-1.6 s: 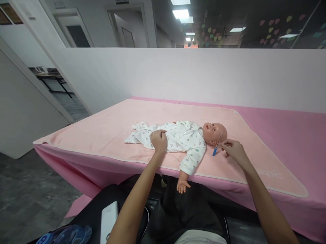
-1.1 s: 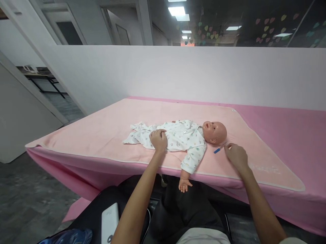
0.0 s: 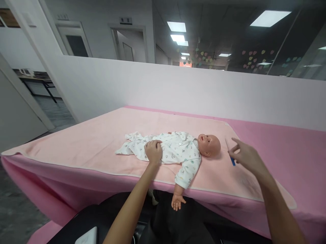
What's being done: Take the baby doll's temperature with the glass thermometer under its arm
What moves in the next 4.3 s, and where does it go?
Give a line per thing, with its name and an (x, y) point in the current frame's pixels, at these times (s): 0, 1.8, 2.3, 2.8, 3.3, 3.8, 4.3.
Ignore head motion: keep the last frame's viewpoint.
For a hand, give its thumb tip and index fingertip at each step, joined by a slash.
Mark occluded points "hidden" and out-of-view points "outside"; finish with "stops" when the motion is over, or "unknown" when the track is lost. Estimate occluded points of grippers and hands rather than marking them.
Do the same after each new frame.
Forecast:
glass thermometer with blue end: (230, 152) (259, 124) (234, 149) (239, 147) (245, 145) (211, 169) (215, 169)
right hand: (230, 150)/(231, 138) (246, 122)/(247, 132) (221, 148)/(215, 158) (213, 163)/(212, 171) (231, 142)/(229, 154) (224, 139)/(222, 155) unknown

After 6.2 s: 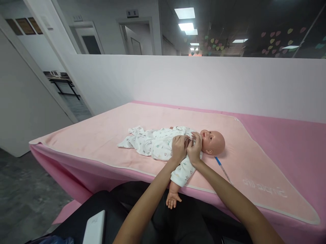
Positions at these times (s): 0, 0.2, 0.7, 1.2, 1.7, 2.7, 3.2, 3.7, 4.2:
left hand: (187, 139)/(189, 139) (188, 139)/(189, 137) (188, 140)/(190, 139) (188, 140)/(189, 138) (188, 140)/(189, 139) (181, 141)/(182, 141) (178, 142)/(179, 141) (178, 141)/(179, 142) (180, 141)/(180, 140)
right hand: (193, 141)/(190, 133) (193, 140)/(191, 135) (193, 141)/(189, 137) (192, 140)/(189, 137) (192, 140)/(188, 139) (193, 141)/(188, 140) (192, 143)/(187, 139) (184, 143)/(181, 141) (184, 140)/(182, 141)

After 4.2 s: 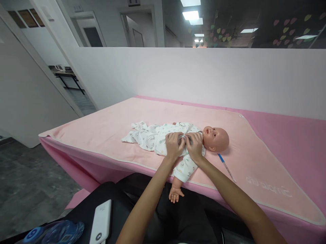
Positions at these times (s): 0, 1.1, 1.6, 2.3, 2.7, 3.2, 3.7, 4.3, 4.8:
left hand: (183, 137)/(183, 136) (169, 140)/(171, 138) (168, 136)/(171, 136) (172, 137)/(173, 136) (171, 138)/(173, 137) (171, 136)/(171, 133) (163, 136)/(164, 133) (173, 138)/(174, 138) (169, 139)/(171, 137)

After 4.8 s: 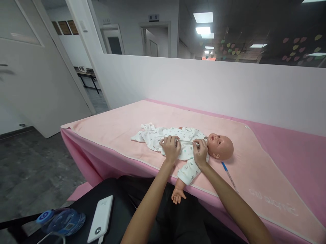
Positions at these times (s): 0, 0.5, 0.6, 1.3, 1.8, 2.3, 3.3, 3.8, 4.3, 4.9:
glass thermometer with blue end: (229, 175) (229, 174) (229, 174) (229, 173) (220, 154) (199, 130) hidden hidden hidden hidden
left hand: (176, 141)/(178, 140) (189, 135)/(193, 133) (197, 138)/(199, 137) (190, 133)/(191, 136) (186, 126)/(189, 126) (188, 125)/(192, 126) (173, 141)/(172, 143) (190, 126)/(191, 126) (190, 127)/(186, 131) (190, 128)/(186, 135)
right hand: (196, 142)/(193, 143) (206, 157)/(204, 152) (219, 166)/(216, 163) (239, 186)/(236, 191) (235, 157)/(232, 160) (205, 131)/(203, 131) (206, 139)/(204, 143) (220, 133)/(217, 136) (223, 135)/(221, 135) (240, 134)/(236, 131)

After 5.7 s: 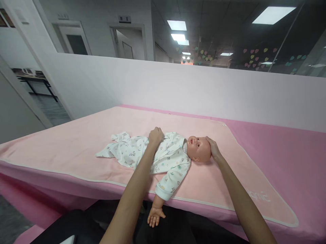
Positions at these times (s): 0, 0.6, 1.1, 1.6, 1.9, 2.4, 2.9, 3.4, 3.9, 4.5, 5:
left hand: (160, 131)/(159, 131) (162, 139)/(161, 138) (165, 140)/(167, 133) (166, 139)/(168, 133) (168, 139)/(169, 133) (165, 133)/(163, 134) (163, 128)/(161, 131) (166, 132)/(162, 134) (167, 134)/(160, 136) (166, 132)/(161, 134) (158, 126)/(161, 134)
right hand: (205, 136)/(200, 140) (206, 137)/(203, 141) (205, 136)/(202, 141) (206, 138)/(203, 136) (206, 138)/(201, 139) (206, 138)/(201, 140) (207, 137)/(204, 136) (208, 137)/(204, 137) (205, 137)/(200, 140) (208, 136)/(206, 133) (211, 136)/(210, 132)

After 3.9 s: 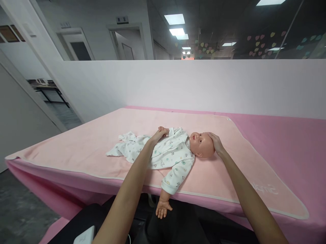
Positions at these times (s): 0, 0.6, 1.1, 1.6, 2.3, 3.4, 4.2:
left hand: (170, 131)/(163, 133) (168, 129)/(164, 131) (161, 124)/(165, 131) (162, 126)/(163, 127) (165, 127)/(165, 130) (163, 127)/(164, 134) (163, 129)/(165, 135)
right hand: (208, 132)/(203, 136) (211, 131)/(209, 129) (214, 131)/(213, 127) (208, 133)/(204, 135) (227, 137)/(224, 135) (214, 131)/(211, 132) (208, 132)/(204, 136)

